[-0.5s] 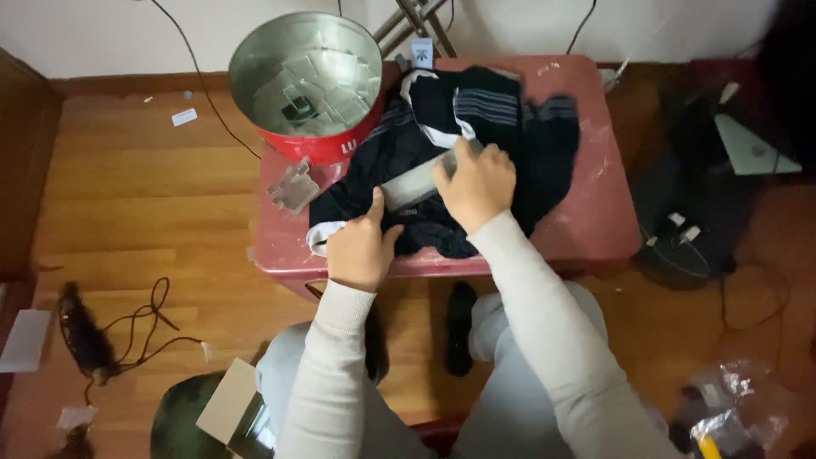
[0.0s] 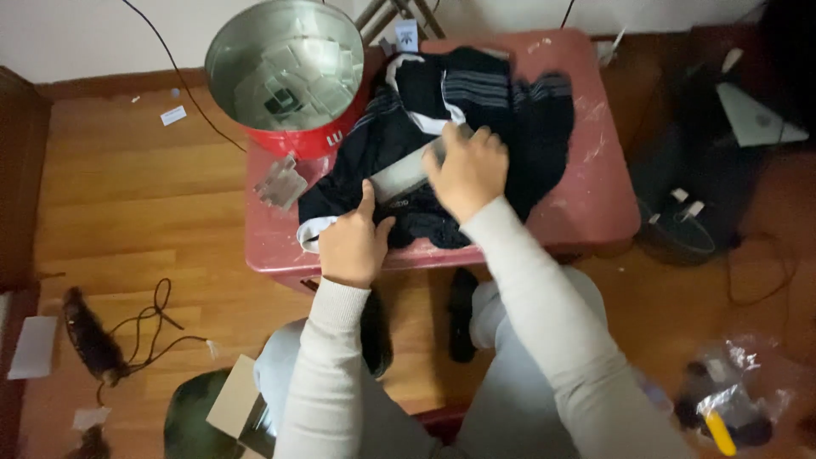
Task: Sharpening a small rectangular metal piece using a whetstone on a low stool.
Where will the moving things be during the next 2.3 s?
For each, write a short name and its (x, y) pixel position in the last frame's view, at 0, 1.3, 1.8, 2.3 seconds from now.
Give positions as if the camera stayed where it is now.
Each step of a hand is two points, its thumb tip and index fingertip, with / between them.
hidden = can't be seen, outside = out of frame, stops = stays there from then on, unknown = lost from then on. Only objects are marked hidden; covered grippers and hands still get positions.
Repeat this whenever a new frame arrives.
small rectangular metal piece: (454, 138) (448, 138) (434, 172) (485, 179)
left hand: (389, 221)/(366, 185) (392, 224)/(366, 186) (392, 227)/(367, 189) (392, 193)/(382, 180)
right hand: (428, 150)/(452, 138) (424, 148)/(446, 141) (408, 175)/(431, 159) (515, 162)/(482, 190)

